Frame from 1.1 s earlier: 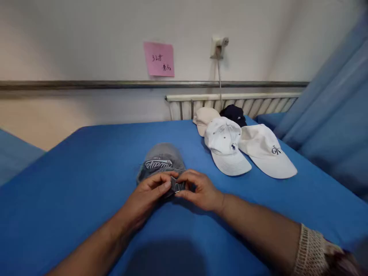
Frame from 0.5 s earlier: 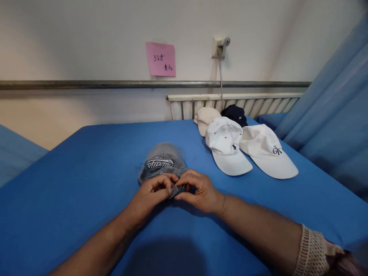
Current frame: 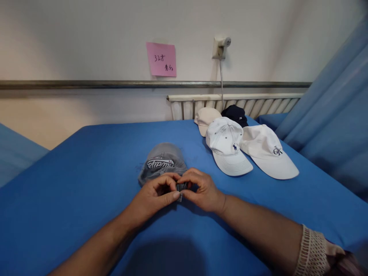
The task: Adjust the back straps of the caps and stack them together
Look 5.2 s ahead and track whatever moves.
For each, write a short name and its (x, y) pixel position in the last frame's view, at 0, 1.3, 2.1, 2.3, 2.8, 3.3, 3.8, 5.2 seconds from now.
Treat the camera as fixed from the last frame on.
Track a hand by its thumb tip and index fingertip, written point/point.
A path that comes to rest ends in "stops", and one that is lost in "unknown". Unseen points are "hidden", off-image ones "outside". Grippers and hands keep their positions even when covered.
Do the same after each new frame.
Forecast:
left hand: (181, 194)/(173, 196) (177, 190)/(168, 193) (179, 191)/(170, 196) (179, 191)/(169, 196) (178, 192)/(168, 197) (180, 188)/(173, 196) (178, 186)/(173, 190) (181, 190)/(182, 183)
right hand: (179, 193)/(177, 186) (177, 196)/(176, 186) (176, 199)/(174, 189) (176, 198)/(174, 190) (175, 200)/(174, 191) (176, 199)/(175, 190) (177, 197)/(176, 187) (185, 184)/(190, 185)

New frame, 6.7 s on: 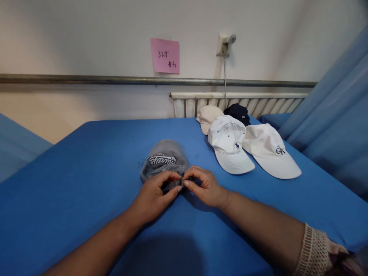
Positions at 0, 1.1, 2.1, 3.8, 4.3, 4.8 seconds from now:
gray denim cap: (165, 163) (164, 162) (168, 173) (156, 205) (127, 198) (146, 181)
left hand: (181, 187)/(182, 180) (176, 184)/(176, 183) (162, 178)/(164, 179) (137, 174)/(140, 162) unknown
right hand: (185, 183)/(183, 184) (181, 187)/(183, 187) (190, 175)/(184, 174) (177, 184)/(169, 185) (178, 184)/(173, 191) (191, 164)/(189, 166)

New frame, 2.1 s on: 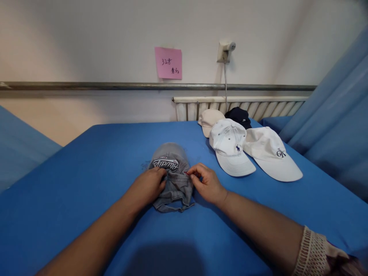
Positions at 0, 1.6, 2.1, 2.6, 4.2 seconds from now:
gray denim cap: (171, 175) (159, 204) (132, 197) (150, 182) (160, 128)
left hand: (165, 180)/(167, 180) (142, 174)/(145, 162) unknown
right hand: (193, 176)/(187, 175) (180, 185)/(172, 186) (180, 185)/(176, 192) (194, 166)/(191, 168) (197, 141)/(200, 139)

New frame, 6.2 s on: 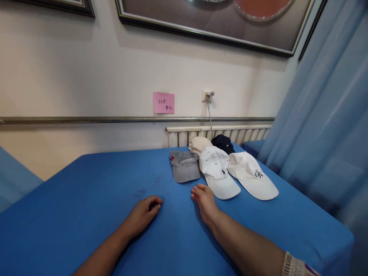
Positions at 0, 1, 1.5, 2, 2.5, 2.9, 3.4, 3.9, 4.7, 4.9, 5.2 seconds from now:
gray denim cap: (185, 166) (185, 166) (185, 166) (185, 166) (185, 166) (185, 166) (185, 166) (183, 166) (177, 188) (176, 191) (180, 191)
left hand: (161, 206)/(163, 206) (160, 203)/(162, 203) (166, 185)/(161, 166) (172, 161)/(134, 134) (160, 151)/(138, 129) (160, 154)/(141, 133) (176, 197)/(172, 204) (168, 196)/(164, 201) (159, 184)/(155, 179) (160, 186)/(155, 178) (167, 198)/(176, 191)
right hand: (194, 190)/(197, 186) (189, 206)/(187, 204) (205, 174)/(211, 154) (224, 155)/(256, 130) (208, 147)/(218, 126) (204, 151)/(214, 129) (191, 182)/(190, 180) (188, 171)/(192, 176) (201, 203)/(194, 205) (201, 209)/(194, 210) (188, 186)/(185, 183)

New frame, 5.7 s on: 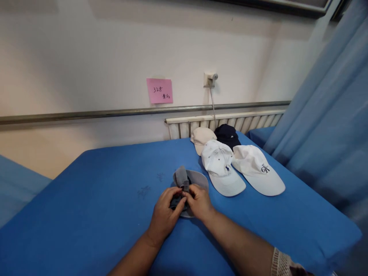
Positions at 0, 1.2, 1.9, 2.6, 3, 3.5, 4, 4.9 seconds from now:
left hand: (183, 199)/(183, 192) (179, 197)/(182, 193) (179, 200)/(182, 199) (180, 201)/(183, 200) (181, 202)/(185, 202) (177, 197)/(178, 198) (173, 193)/(173, 191) (178, 193)/(176, 199)
right hand: (185, 193)/(183, 196) (183, 196)/(182, 197) (185, 199)/(179, 189) (186, 201)/(179, 195) (186, 202)/(183, 196) (184, 202)/(183, 189) (185, 201)/(185, 194) (181, 203)/(181, 195)

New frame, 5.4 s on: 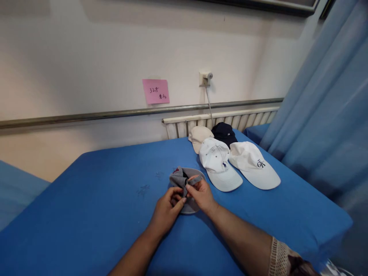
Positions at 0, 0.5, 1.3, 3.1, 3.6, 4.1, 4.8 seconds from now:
gray denim cap: (185, 189) (179, 191) (175, 195) hidden (91, 198) stops
white cap with polo logo: (219, 163) (219, 163) (219, 163) (217, 159) (207, 172) (192, 191) (196, 197)
left hand: (185, 198)/(184, 193) (154, 187)/(151, 186) (162, 188)/(162, 185) unknown

